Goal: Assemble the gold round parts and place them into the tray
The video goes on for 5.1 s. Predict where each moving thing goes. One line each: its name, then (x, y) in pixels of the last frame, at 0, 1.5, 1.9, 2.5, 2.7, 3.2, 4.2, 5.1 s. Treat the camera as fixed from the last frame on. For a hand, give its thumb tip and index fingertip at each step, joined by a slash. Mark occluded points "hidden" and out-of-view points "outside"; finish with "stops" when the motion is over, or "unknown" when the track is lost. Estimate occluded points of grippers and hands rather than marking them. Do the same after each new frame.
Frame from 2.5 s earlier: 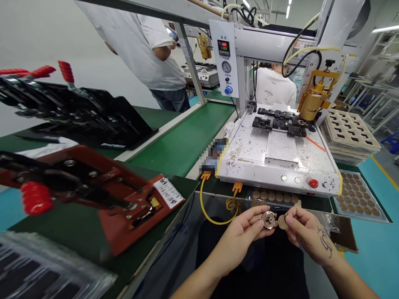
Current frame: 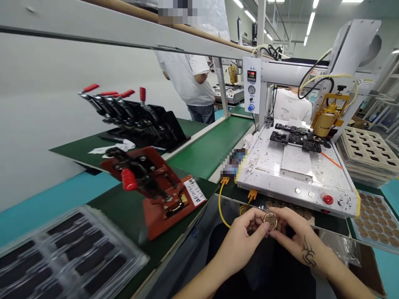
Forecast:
gold round metal housing: (270, 221) (177, 201) (158, 211) (115, 234) (115, 234) (115, 234) hidden hidden
gold round metal housing: hidden (166, 210) (125, 223) outside (6, 293) (81, 274) outside hidden
brown round disc: (271, 222) (193, 194) hidden hidden hidden hidden hidden hidden
red-handled toggle press lever: (128, 179) (128, 179) (128, 179) (128, 179) outside (80, 193) (125, 183) (125, 183)
left hand: (272, 222)/(271, 225) (175, 214)/(177, 208) (135, 227)/(136, 222) outside outside/(30, 276) (75, 294)/(93, 262) outside unknown
right hand: (271, 233)/(266, 212) (194, 200)/(190, 194) unknown

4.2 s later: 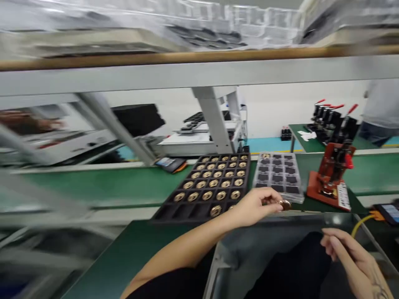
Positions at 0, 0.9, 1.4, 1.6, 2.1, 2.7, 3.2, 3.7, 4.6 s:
gold round metal housing: (265, 156) (265, 156) (264, 155) (265, 150) outside hidden hidden hidden hidden
left hand: (280, 208)/(278, 206) (244, 171)/(244, 172) (269, 151)/(267, 147) (273, 148)/(271, 146) outside unknown

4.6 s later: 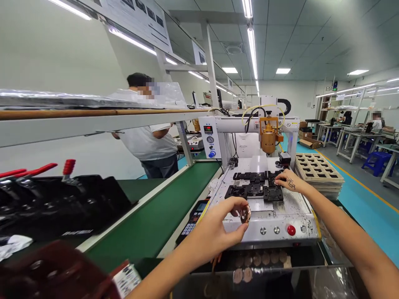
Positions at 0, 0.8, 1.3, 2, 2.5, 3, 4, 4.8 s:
gold round metal housing: (276, 182) (269, 176) (269, 176) (269, 176) (269, 176) hidden hidden hidden
gold round metal housing: (245, 214) (242, 287) (242, 291) (240, 295) outside outside outside (226, 297)
brown round disc: hidden (248, 275) (255, 278) (265, 284) (260, 294) outside outside (230, 296)
left hand: (242, 225)/(249, 211) outside/(249, 287) outside/(247, 293) outside/(246, 288) outside/(244, 285) outside/(243, 290) outside/(248, 290) outside/(232, 297)
right hand: (275, 180)/(277, 181) (255, 275)/(249, 274) (254, 291)/(247, 294) (263, 280)/(265, 275) (259, 285)/(265, 295) (253, 295)/outside outside (232, 293)/outside

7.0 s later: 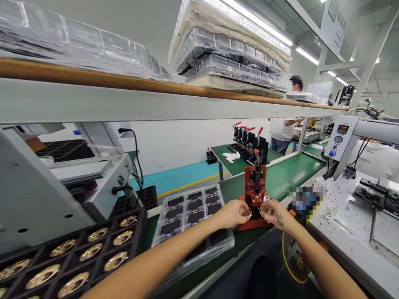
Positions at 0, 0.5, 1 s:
gold round metal housing: (246, 213) (213, 216) (229, 214)
gold round metal housing: (266, 208) (255, 212) (255, 212)
brown round disc: (246, 213) (213, 216) (229, 214)
red-handled toggle press lever: (257, 152) (257, 152) (256, 171)
left hand: (250, 218)/(248, 215) (217, 222)/(220, 216) (231, 220)/(235, 211)
right hand: (263, 214)/(262, 209) (263, 192)/(266, 197) (266, 165)/(254, 169)

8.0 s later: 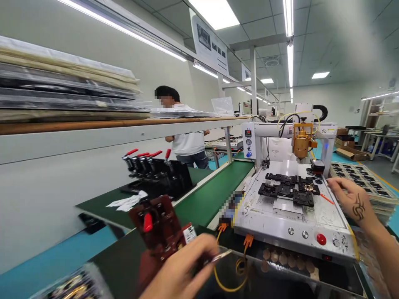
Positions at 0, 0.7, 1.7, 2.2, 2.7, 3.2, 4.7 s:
gold round metal housing: (309, 188) (309, 188) (298, 181) (292, 176) (267, 202) (264, 229) (261, 278)
gold round metal housing: (218, 257) (298, 226) (342, 196) (308, 186) (306, 183) (303, 181) (303, 181)
left hand: (211, 257)/(209, 266) (297, 230)/(298, 229) unknown
right hand: (330, 185)/(326, 185) (294, 235)/(292, 222) (338, 201)/(338, 195) (305, 187)/(307, 186) (305, 187)/(305, 186) (331, 211)/(330, 206) (275, 295)/(269, 296)

